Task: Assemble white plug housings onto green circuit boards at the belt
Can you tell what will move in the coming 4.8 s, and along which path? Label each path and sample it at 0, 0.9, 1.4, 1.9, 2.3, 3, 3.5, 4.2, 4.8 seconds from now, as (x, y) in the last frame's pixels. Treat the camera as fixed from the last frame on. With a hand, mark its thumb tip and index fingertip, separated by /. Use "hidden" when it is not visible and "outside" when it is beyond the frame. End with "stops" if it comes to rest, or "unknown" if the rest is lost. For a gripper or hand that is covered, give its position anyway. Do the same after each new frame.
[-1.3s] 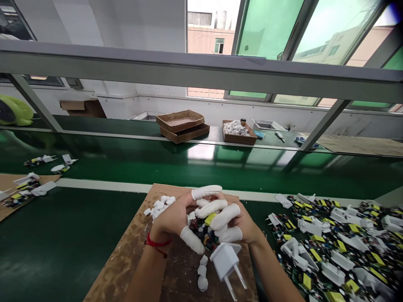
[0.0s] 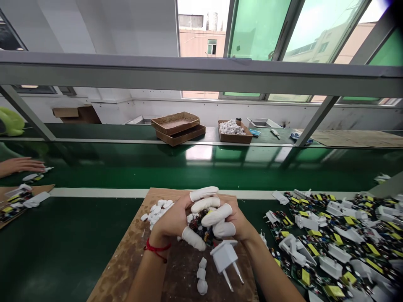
green circuit board with white plug: (210, 236) (215, 234) (212, 216) (212, 212) (201, 177) (142, 169) stops
green circuit board with white plug: (277, 220) (277, 220) (277, 220) (277, 220) (277, 220) (277, 220) (277, 220) (267, 217) (224, 233)
white putty piece: hidden (222, 219) (217, 206) (217, 203) hidden hidden hidden hidden hidden
left hand: (202, 266)/(218, 184) (212, 261)/(217, 181) (214, 234)/(212, 182) (216, 229)/(214, 184) (196, 184)/(195, 172) (174, 181)/(178, 176) (174, 175)/(179, 166) (177, 177)/(181, 167) (229, 226)/(237, 209)
right hand: (216, 237)/(206, 235) (227, 208)/(213, 197) (224, 194)/(213, 198) (221, 195)/(213, 201) (222, 185)/(212, 182) (223, 184)/(213, 184) (250, 194)/(245, 189) (257, 201)/(254, 203) (248, 187)/(221, 198)

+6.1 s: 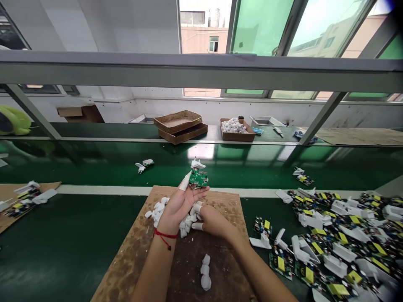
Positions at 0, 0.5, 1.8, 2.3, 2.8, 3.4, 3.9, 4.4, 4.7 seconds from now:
green circuit board with white plug: (198, 176) (206, 179) (194, 192) (203, 201) (211, 211) (214, 210) (210, 212) (208, 204) (205, 200)
white putty piece: hidden (194, 221) hidden hidden hidden hidden hidden (215, 205) (210, 199)
left hand: (191, 176)/(200, 171) (201, 179)/(203, 170) (213, 208)/(213, 178) (210, 209)/(208, 176) unknown
right hand: (195, 227)/(194, 221) (199, 231)/(197, 229) (214, 194)/(213, 192) (216, 204)/(205, 179) (217, 223)/(201, 194) (214, 220)/(199, 195) (217, 214)/(200, 196) (220, 195)/(203, 184) (208, 199)/(200, 181)

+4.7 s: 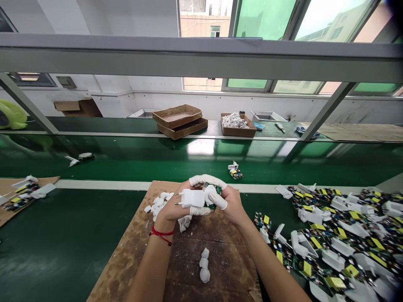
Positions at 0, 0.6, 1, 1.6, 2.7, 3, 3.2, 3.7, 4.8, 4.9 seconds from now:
green circuit board with white plug: (203, 198) (203, 197) (200, 197) (200, 191) (204, 194) (203, 189) (205, 189) (204, 189) (185, 177) (184, 177)
white putty piece: (210, 195) (210, 194) (208, 193) (209, 187) (213, 189) (212, 186) (213, 187) (212, 186) (191, 172) (191, 172)
left hand: (215, 214)/(216, 174) (214, 213)/(213, 174) (212, 213)/(212, 175) (213, 205)/(211, 173) (217, 210)/(218, 180) (219, 204)/(218, 177) (223, 202)/(219, 177) (220, 199)/(218, 176) (195, 180)/(191, 161) (195, 180)/(191, 159)
right hand: (207, 195)/(199, 177) (211, 188)/(199, 175) (209, 191)/(198, 174) (207, 194)/(204, 167) (204, 198)/(201, 171) (205, 193)/(202, 171) (213, 186)/(205, 171) (209, 190)/(205, 173) (200, 193)/(195, 191) (198, 199)/(196, 199)

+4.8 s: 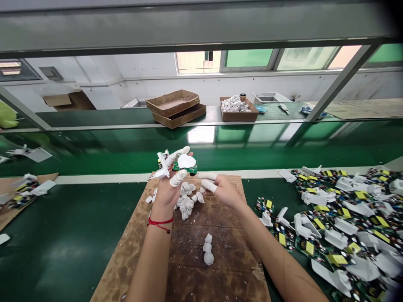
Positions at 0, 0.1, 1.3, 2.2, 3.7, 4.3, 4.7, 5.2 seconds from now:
green circuit board with white plug: (179, 167) (179, 167) (211, 185) (208, 205) (210, 197) (212, 198) (211, 202) (209, 198)
white putty piece: (200, 197) (200, 197) hidden (216, 197) (216, 189) (218, 190) hidden hidden
left hand: (190, 170)/(186, 149) (190, 170)/(185, 148) (214, 200)/(212, 164) (204, 230)/(210, 161) (197, 213)/(206, 154) (207, 213)/(208, 155) (205, 221)/(209, 155) (204, 215)/(209, 156)
right hand: (199, 182)/(194, 181) (198, 189)/(195, 188) (205, 178)/(205, 184) (220, 191)/(204, 181) (215, 196)/(206, 184) (218, 194)/(213, 187) (215, 197)/(212, 193) (215, 197)/(214, 196)

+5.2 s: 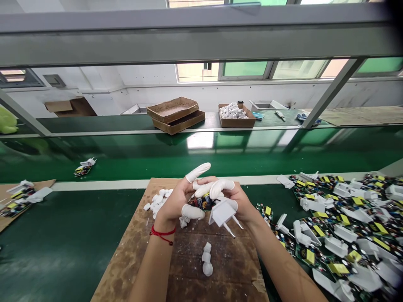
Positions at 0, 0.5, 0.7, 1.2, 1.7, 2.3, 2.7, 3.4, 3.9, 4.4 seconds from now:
green circuit board with white plug: (208, 205) (210, 206) (210, 204) (212, 205) (211, 203) (211, 204) (212, 200) (214, 190) (214, 188) (205, 171)
white putty piece: hidden hidden (217, 195) (216, 197) (215, 196) (215, 196) (217, 193) (217, 182) (217, 181) (212, 166)
left hand: (203, 222)/(208, 162) (207, 222)/(207, 164) (207, 220)/(208, 162) (205, 221)/(211, 163) (205, 219)/(210, 164) (207, 219)/(213, 164) (210, 218)/(212, 164) (215, 206)/(206, 160) (215, 203)/(209, 166) (202, 173)/(195, 158)
right hand: (214, 204)/(212, 202) (216, 204)/(214, 203) (214, 206)/(206, 193) (221, 194)/(201, 195) (215, 196)/(201, 185) (222, 196)/(203, 200) (221, 189)/(199, 185) (218, 181)/(216, 180) (219, 177)/(211, 180) (218, 173)/(210, 164)

